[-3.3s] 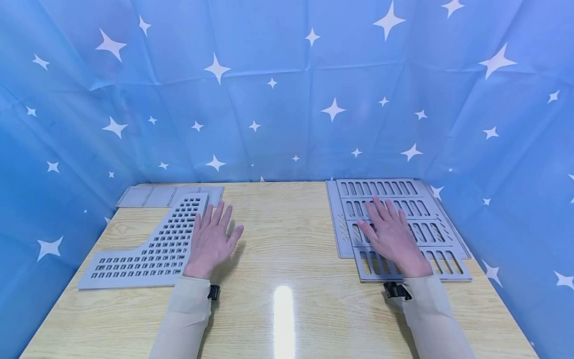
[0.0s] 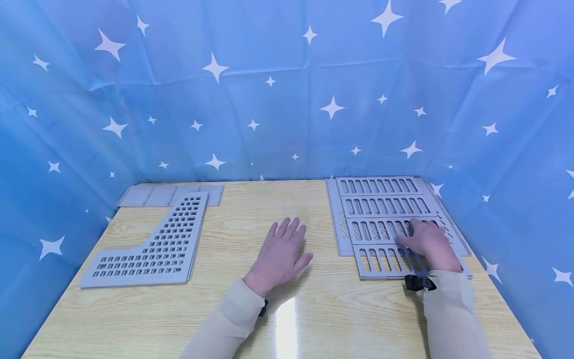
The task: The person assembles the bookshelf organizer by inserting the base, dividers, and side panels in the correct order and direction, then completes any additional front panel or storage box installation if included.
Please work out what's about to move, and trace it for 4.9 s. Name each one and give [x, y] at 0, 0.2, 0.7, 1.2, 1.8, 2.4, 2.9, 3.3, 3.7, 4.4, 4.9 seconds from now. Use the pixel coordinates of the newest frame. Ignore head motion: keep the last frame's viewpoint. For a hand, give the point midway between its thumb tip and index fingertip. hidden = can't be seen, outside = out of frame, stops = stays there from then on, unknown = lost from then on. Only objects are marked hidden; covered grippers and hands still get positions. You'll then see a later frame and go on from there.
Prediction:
gray slotted base panel: [396, 221] [396, 222] [393, 221] [396, 221] [377, 216] [346, 219] [320, 232] [305, 238] [293, 237] [287, 234] [288, 234]
left hand: [314, 240] [314, 240] [312, 240] [309, 237] [290, 228] [277, 222] [272, 221] [270, 223] [269, 231] [268, 241] [269, 242]
right hand: [413, 229] [416, 234] [419, 237] [421, 237] [407, 234] [379, 233] [355, 239] [340, 246] [325, 249] [344, 231] [347, 237]

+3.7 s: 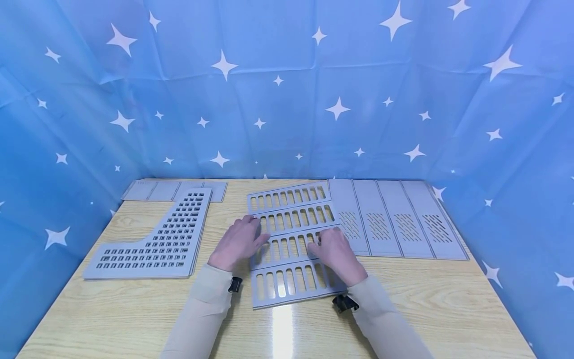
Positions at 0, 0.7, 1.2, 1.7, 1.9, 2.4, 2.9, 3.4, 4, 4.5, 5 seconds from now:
gray slotted base panel: [295, 235] [290, 233] [290, 233] [295, 235] [295, 235] [295, 236] [295, 236] [295, 235] [300, 237] [301, 239] [304, 244]
gray L-shaped perforated divider: [171, 242] [171, 242] [171, 242] [171, 242] [171, 242] [171, 242] [171, 242] [171, 242] [170, 240] [172, 228] [201, 200]
left hand: [271, 229] [271, 239] [271, 240] [275, 243] [275, 244] [251, 225] [195, 225] [184, 225] [184, 220] [185, 197] [204, 178]
right hand: [327, 249] [346, 232] [349, 238] [343, 241] [341, 243] [341, 244] [346, 252] [346, 244] [351, 248] [354, 250] [356, 253]

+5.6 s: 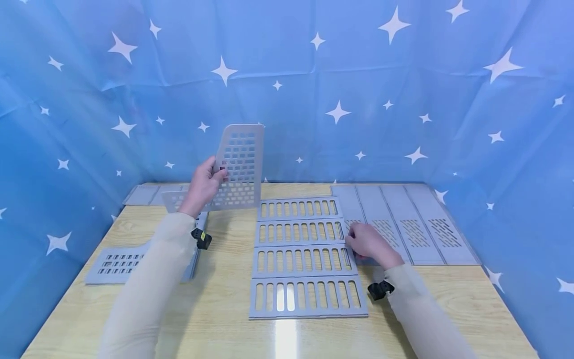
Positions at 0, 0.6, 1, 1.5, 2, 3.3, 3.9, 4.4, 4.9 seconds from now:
gray slotted base panel: [303, 249] [304, 250] [305, 250] [306, 254] [306, 254] [310, 256] stops
gray L-shaped perforated divider: [231, 181] [234, 177] [233, 176] [236, 178] [236, 179] [238, 177] [253, 179] stops
left hand: [232, 167] [235, 162] [234, 162] [238, 165] [239, 178] [241, 178] [256, 179] unknown
right hand: [355, 241] [355, 247] [354, 247] [357, 250] [353, 224] [352, 211] [350, 212] [352, 214] [351, 219]

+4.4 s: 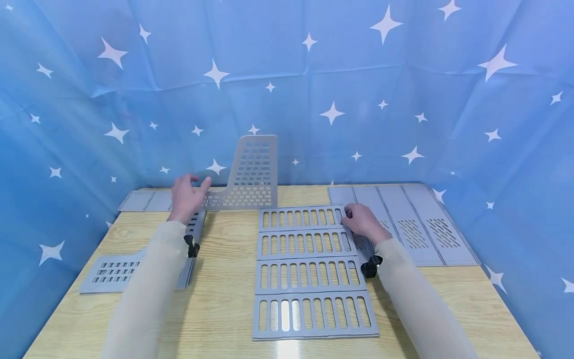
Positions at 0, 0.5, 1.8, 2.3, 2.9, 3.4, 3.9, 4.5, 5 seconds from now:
gray slotted base panel: [309, 262] [308, 261] [304, 262] [304, 262] [298, 255] [297, 254] [297, 253] [297, 255] [301, 256]
gray L-shaped perforated divider: [247, 184] [248, 185] [283, 184] [303, 182] [313, 177] stops
gray L-shaped perforated divider: [167, 253] [167, 253] [167, 253] [167, 253] [167, 253] [167, 253] [166, 251] [178, 231] [220, 205]
right hand: [350, 216] [349, 221] [345, 213] [345, 213] [345, 214] [352, 245] stops

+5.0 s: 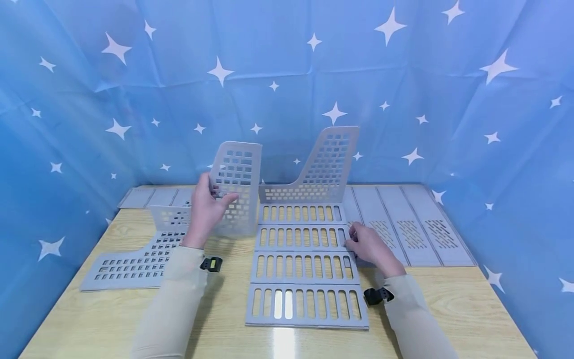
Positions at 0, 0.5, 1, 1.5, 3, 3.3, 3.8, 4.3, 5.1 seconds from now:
gray slotted base panel: [304, 255] [305, 255] [304, 255] [305, 254] [307, 254] [291, 258] [290, 258] [291, 258] [299, 247]
gray L-shaped perforated divider: [225, 203] [232, 199] [229, 198] [231, 198] [251, 198] [283, 201] [309, 201] [313, 201] [320, 193]
left hand: [235, 186] [241, 187] [238, 185] [236, 195] [223, 206] [249, 208] [262, 212] [263, 212] [269, 209]
right hand: [354, 240] [354, 242] [353, 241] [352, 241] [353, 241] [346, 237] [342, 242] [342, 244] [351, 237]

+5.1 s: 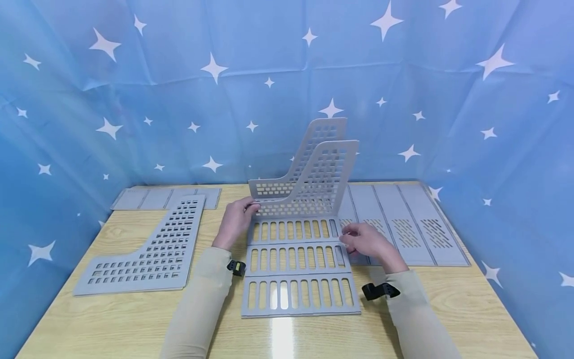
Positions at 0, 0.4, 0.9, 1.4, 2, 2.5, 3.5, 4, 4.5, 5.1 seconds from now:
gray L-shaped perforated divider: [162, 252] [162, 252] [162, 252] [162, 251] [167, 244] [210, 215] [220, 215] [228, 215] stops
left hand: [265, 208] [264, 200] [213, 210] [178, 235] [179, 214] [216, 200] [229, 210] [233, 210] [177, 211] [190, 220]

